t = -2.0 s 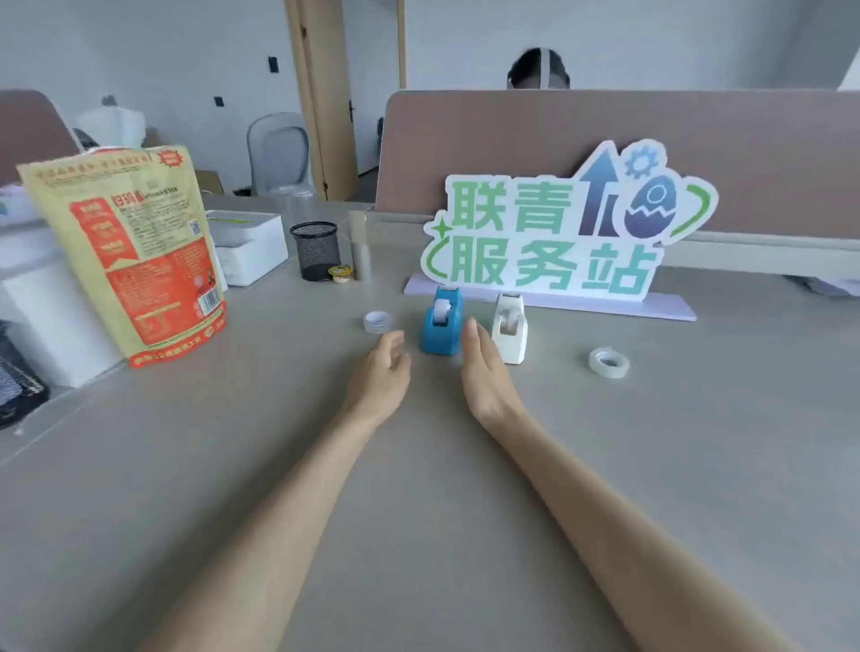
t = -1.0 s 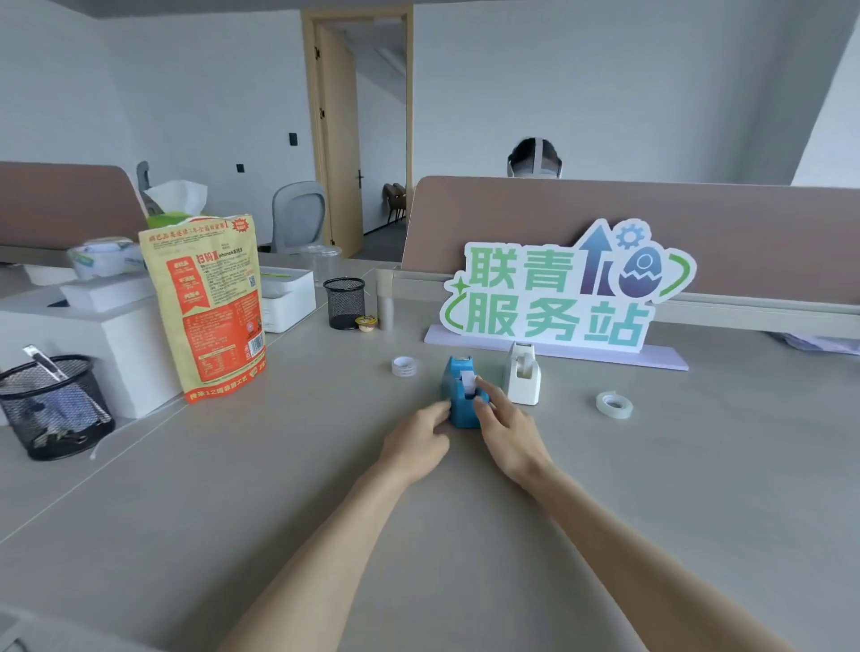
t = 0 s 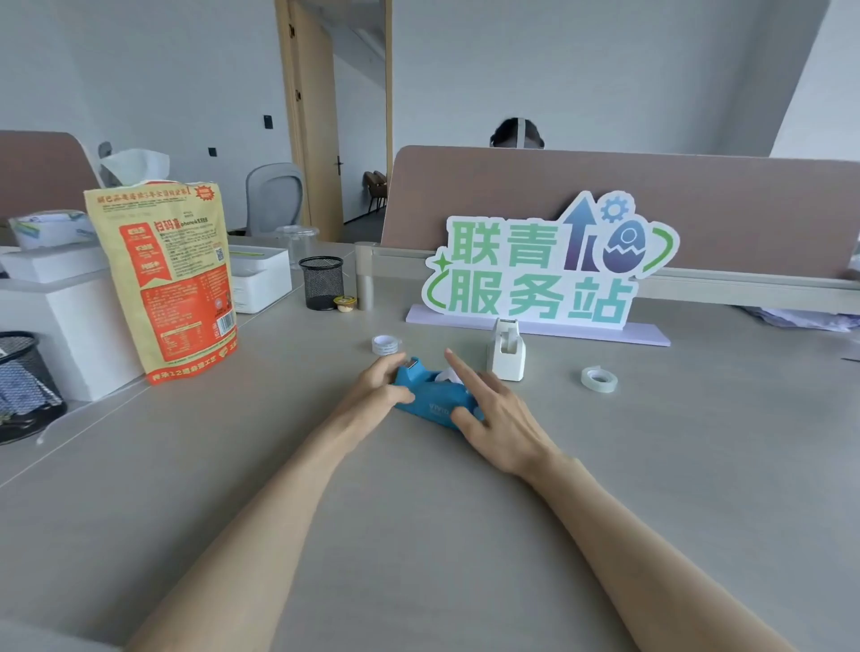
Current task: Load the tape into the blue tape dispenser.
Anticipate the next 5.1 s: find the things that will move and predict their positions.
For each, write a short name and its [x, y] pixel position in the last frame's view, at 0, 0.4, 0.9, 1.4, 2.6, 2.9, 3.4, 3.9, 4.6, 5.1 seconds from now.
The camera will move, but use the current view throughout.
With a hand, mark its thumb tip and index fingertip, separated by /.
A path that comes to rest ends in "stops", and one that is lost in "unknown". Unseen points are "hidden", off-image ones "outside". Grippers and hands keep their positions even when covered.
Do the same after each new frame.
blue tape dispenser: [437, 399] [434, 407] [436, 408] [434, 409] [439, 409] [444, 403] [441, 380] [449, 384] stops
pale lavender empty tape core: [449, 379] [447, 380] [446, 382] [448, 381] [451, 378] [469, 371] [453, 398] [460, 393] [466, 406] [467, 411]
small white spindle: hidden hidden hidden hidden hidden [469, 371] [453, 398] [458, 391] [441, 406] [452, 386]
left hand: [414, 398]/[415, 361] [427, 410]/[429, 380] [426, 411]/[427, 381] [427, 410]/[429, 381] [426, 409]/[429, 380] [422, 400]/[423, 370] [422, 381]/[404, 340] [460, 411]/[454, 385] [443, 410]/[433, 402] [450, 395]/[451, 376]
right hand: [457, 407]/[448, 350] [446, 415]/[434, 366] [445, 409]/[443, 362] [436, 412]/[429, 376] [468, 370]/[454, 370] [482, 361]/[471, 356] [461, 388]/[466, 386] [467, 384]/[471, 381] [471, 403]/[467, 389] [461, 382]/[454, 388]

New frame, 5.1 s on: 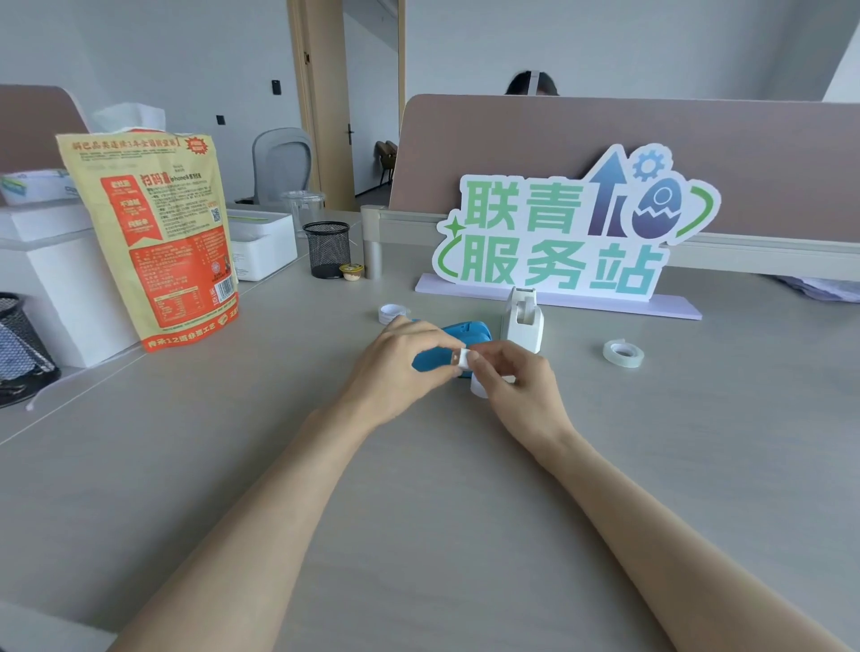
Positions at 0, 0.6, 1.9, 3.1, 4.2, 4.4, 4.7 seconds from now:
clear tape roll with printed core: [392, 313] [392, 313] [469, 316] [473, 331] [476, 330] [480, 331] [479, 336]
small white spindle: [464, 358] [461, 354] [498, 325] [487, 333] [480, 334] [481, 335] [478, 342]
left hand: [461, 367]/[462, 347] [376, 335]/[379, 311] [460, 320]/[466, 328] [469, 337]/[481, 339] [461, 323]/[485, 321] [462, 329]/[485, 320] [452, 326]/[473, 316]
right hand: [473, 353]/[465, 360] [464, 347]/[474, 343] [503, 325]/[503, 318] [487, 338]/[490, 330] [491, 334]/[493, 314] [487, 333]/[488, 318] [482, 339]/[494, 323]

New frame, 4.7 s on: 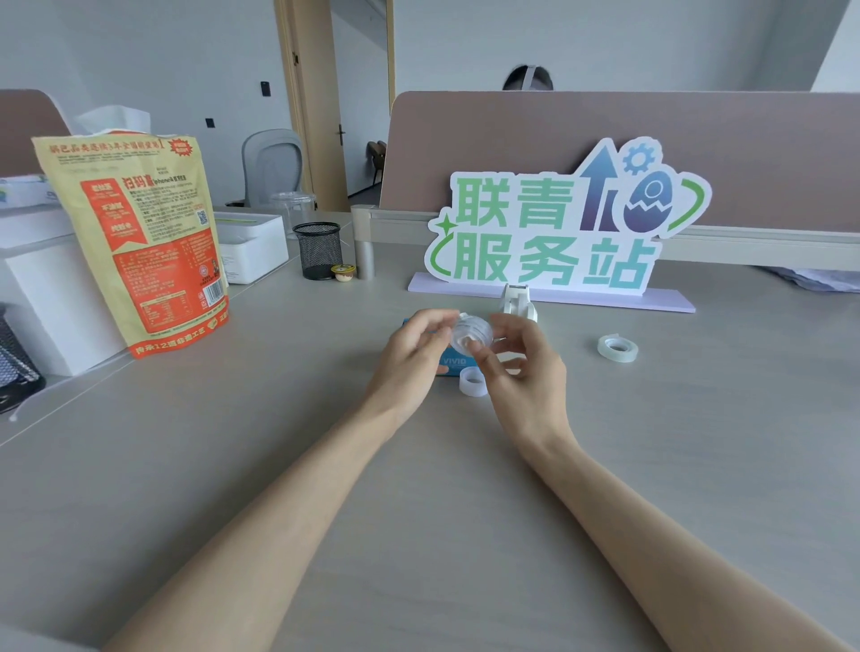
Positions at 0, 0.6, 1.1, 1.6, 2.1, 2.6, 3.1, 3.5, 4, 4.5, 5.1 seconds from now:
clear tape roll with printed core: [472, 335] [470, 342] [463, 339] [458, 318] [463, 321] [460, 326] [458, 326] stops
left hand: [444, 325]/[465, 314] [445, 326]/[447, 335] [434, 331]/[433, 339] [432, 313]/[429, 315] [439, 320]/[435, 324] [436, 324]/[432, 328] [434, 322]/[429, 326] [433, 322]/[429, 326] [423, 318]/[424, 322] [393, 311]/[394, 312] [365, 316]/[363, 323]
right hand: [474, 337]/[486, 321] [467, 349]/[468, 337] [472, 349]/[473, 325] [473, 323]/[464, 302] [482, 326]/[466, 304] [482, 330]/[460, 312] [485, 330]/[460, 319] [485, 337]/[460, 322] [468, 334]/[453, 306] [472, 336]/[459, 309] [469, 332]/[461, 308]

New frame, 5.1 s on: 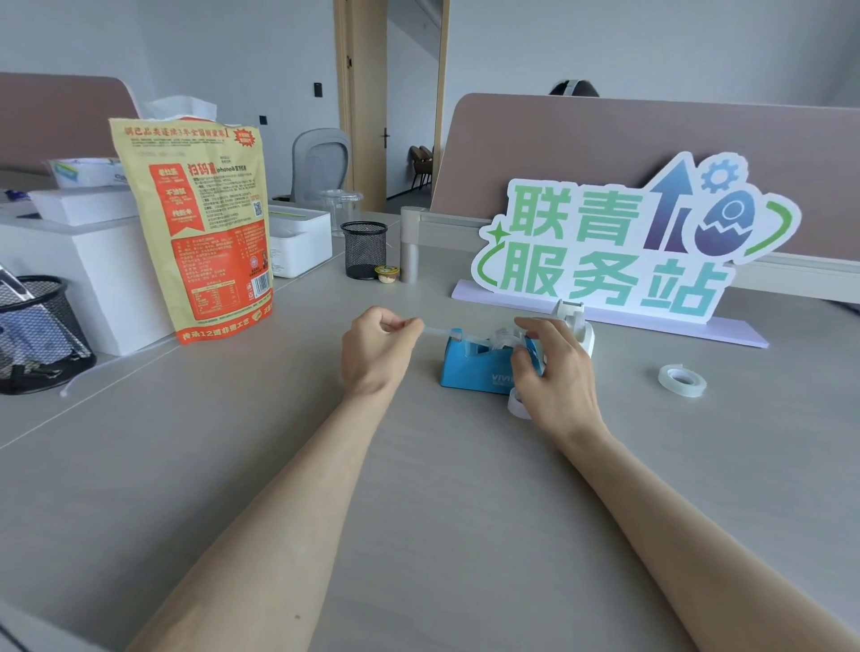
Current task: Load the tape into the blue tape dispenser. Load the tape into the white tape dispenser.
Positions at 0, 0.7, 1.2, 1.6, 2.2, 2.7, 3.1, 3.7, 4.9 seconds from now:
blue tape dispenser: [485, 367] [485, 367] [485, 367] [487, 365] [484, 362] [485, 349] [492, 328] [500, 324] [500, 324]
pale lavender empty tape core: [517, 405] [517, 405] [517, 405] [517, 405] [517, 405] [517, 405] [517, 405] [517, 405] [456, 324]
clear tape roll with printed core: [507, 340] [506, 340] [505, 341] [506, 341] [493, 342] [488, 331] [495, 311] stops
left hand: [413, 321]/[410, 329] [422, 349]/[419, 336] [427, 362]/[436, 359] [450, 379]/[430, 377] [477, 391]/[455, 366] [477, 375]/[465, 358] [482, 349]/[464, 351] [486, 366]/[482, 378] [444, 326]/[444, 315]
right hand: [523, 348]/[516, 322] [520, 344]/[514, 322] [522, 347]/[508, 329] [503, 375]/[513, 321] [497, 359]/[496, 339] [491, 349]/[498, 324] [502, 343]/[513, 324] [521, 366]/[526, 343] [548, 366]/[561, 320]

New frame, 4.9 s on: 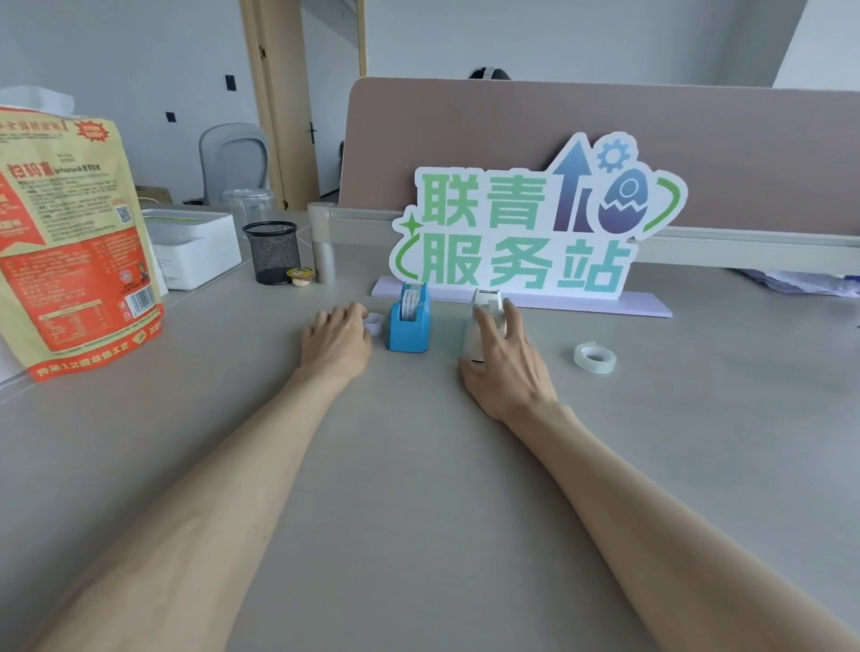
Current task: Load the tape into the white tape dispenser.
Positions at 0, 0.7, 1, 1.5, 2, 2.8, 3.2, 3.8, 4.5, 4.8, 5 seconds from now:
white tape dispenser: [484, 324] [492, 330] [491, 337] [461, 398] [470, 403] [456, 411] [479, 411] [482, 383] [502, 385] stops
thin whitish tape roll: hidden hidden hidden [474, 368] [477, 374] [482, 373] [484, 373] [515, 358] [503, 401] [509, 404] [519, 398]
small white spindle: hidden hidden hidden hidden hidden hidden hidden [512, 358] [496, 404] [497, 401] [492, 391]
left hand: [360, 327]/[360, 316] [365, 373]/[366, 332] [392, 386]/[404, 358] [428, 393]/[418, 334] [451, 407]/[429, 332] [462, 415]/[447, 358] [459, 411]/[446, 355] [462, 382]/[446, 323] [506, 421]/[490, 394] [495, 411]/[494, 389] [487, 402]/[487, 384]
right hand: [465, 359]/[476, 310] [475, 360]/[485, 310] [482, 371]/[486, 320] [468, 419]/[494, 393] [482, 406]/[487, 344] [465, 391]/[451, 381] [497, 368]/[476, 356] [532, 341]/[522, 332] [509, 390]/[518, 375] [507, 392]/[514, 393] [513, 393]/[521, 393]

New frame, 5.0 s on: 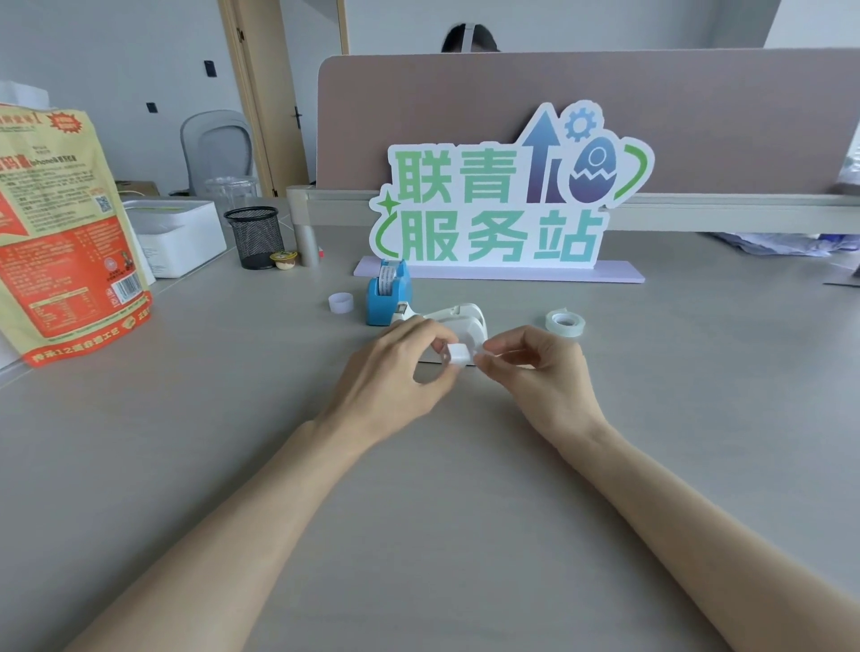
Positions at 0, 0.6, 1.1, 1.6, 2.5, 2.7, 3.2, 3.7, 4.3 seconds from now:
thin whitish tape roll: [481, 358] [483, 378] stops
small white spindle: [458, 354] [452, 351] [453, 359] [469, 331] [475, 320] [475, 324] [476, 329] [472, 332] [472, 335]
greenish clear tape roll: [564, 323] [564, 323] [548, 331] [528, 313] [493, 319] [491, 322] [489, 327] [483, 330] [483, 334]
left hand: [453, 364]/[453, 347] [448, 358]/[454, 339] [448, 368]/[457, 348] [471, 340]/[472, 326] [471, 328]/[471, 309] [472, 330]/[471, 313] [471, 336]/[472, 321] [471, 340]/[467, 329] [469, 335]/[471, 323]
right hand: [478, 355]/[486, 354] [532, 345]/[513, 332] [535, 348]/[548, 334] [535, 325]/[534, 311] [495, 339]/[491, 316] [493, 346]/[488, 319] [494, 344]/[487, 316] [491, 349]/[485, 323] [485, 354]/[481, 324]

